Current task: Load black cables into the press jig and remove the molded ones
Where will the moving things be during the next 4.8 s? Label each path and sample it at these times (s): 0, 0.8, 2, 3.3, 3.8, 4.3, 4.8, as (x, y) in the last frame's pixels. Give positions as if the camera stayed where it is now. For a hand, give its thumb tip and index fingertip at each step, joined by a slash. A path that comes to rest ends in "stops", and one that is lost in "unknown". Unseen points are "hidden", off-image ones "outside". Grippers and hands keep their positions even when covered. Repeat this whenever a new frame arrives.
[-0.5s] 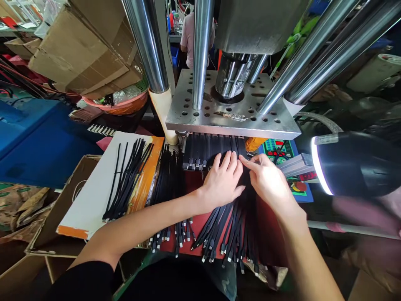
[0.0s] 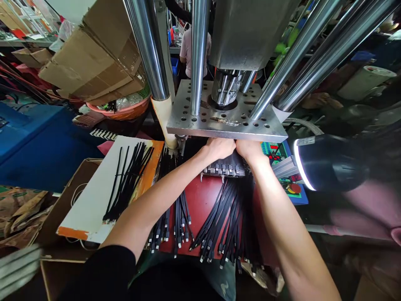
left hand: (232, 142)/(230, 141) (176, 276)/(187, 282) unknown
right hand: (232, 132)/(225, 130) (236, 172)/(234, 170) (240, 267)/(233, 278) unknown

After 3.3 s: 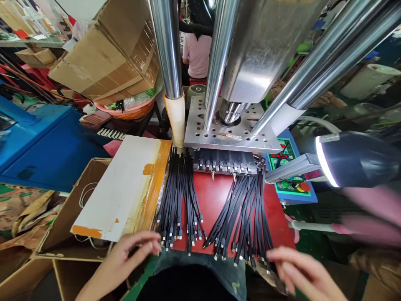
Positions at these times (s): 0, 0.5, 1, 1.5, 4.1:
left hand: (150, 247)/(159, 242) (148, 210)/(152, 205) (148, 210)/(154, 207) (147, 210)/(153, 207) (208, 173)/(210, 161)

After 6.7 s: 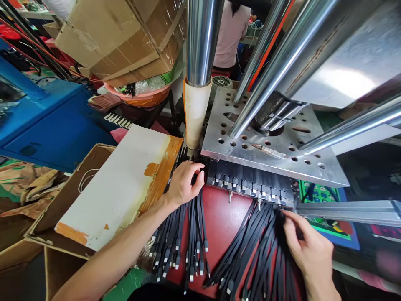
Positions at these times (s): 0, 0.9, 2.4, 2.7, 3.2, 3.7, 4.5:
bunch of molded black cables: (247, 179) (240, 162) outside outside (129, 223) (137, 186) (137, 186)
left hand: (202, 172)/(206, 168) (199, 192)/(203, 195) outside unknown
right hand: (286, 221)/(281, 215) (260, 163)/(256, 154) outside unknown

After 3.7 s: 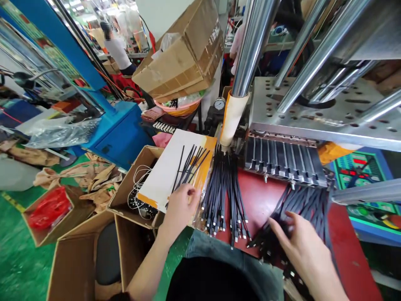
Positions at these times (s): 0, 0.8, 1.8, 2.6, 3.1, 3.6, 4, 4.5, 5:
pair of flat black cables: hidden (262, 200) (285, 218) (282, 231) (269, 216) (260, 151) (255, 150) (255, 147) (258, 150)
left hand: (199, 190)/(196, 191) (261, 220)/(242, 223) (277, 258)/(256, 272) (291, 217)/(282, 221) (288, 192)/(279, 202) (252, 139)/(255, 138) (248, 169)/(255, 165) (252, 183)/(260, 163) (257, 156)/(259, 143)
right hand: (269, 216)/(279, 215) (319, 236)/(313, 245) (275, 238)/(267, 250) (269, 235)/(264, 228) (247, 228)/(254, 250) (267, 145)/(272, 161) (258, 139)/(262, 151) (271, 149)/(264, 145) (273, 145)/(261, 138)

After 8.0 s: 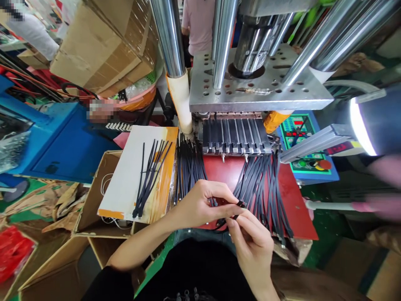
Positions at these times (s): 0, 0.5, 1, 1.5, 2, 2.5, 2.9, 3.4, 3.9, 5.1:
pair of flat black cables: (231, 214) (218, 175) (227, 138) (229, 135) (228, 135) (223, 140) (225, 135) stops
pair of flat black cables: hidden hidden hidden hidden hidden hidden (207, 188) (214, 196) (243, 231) (235, 212)
left hand: (252, 215)/(241, 217) (217, 136)/(215, 142) (219, 147)/(224, 135) (220, 157)/(230, 147) (225, 149)/(227, 132) (225, 119)/(224, 121) (189, 207)/(195, 197) (218, 218)/(229, 234) (247, 240)/(253, 266) (249, 208)/(243, 212)
right hand: (228, 218)/(225, 231) (218, 207)/(230, 223) (220, 127)/(231, 139) (222, 123)/(225, 130) (239, 136)/(229, 130) (233, 117)/(226, 114) (222, 205)/(218, 207) (238, 246)/(237, 256) unknown

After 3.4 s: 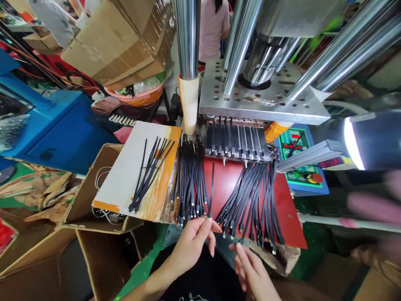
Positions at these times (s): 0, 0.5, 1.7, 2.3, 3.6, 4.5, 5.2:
pair of flat black cables: (212, 196) (239, 231) (233, 212) (245, 150) (242, 138) stops
pair of flat black cables: hidden hidden hidden hidden hidden (203, 209) (229, 238)
left hand: (216, 217)/(224, 234) (243, 238)/(247, 265) (248, 207)/(241, 211) (234, 129)/(235, 130) (244, 140)/(243, 128) (205, 237)/(205, 220) (223, 235)/(226, 249)

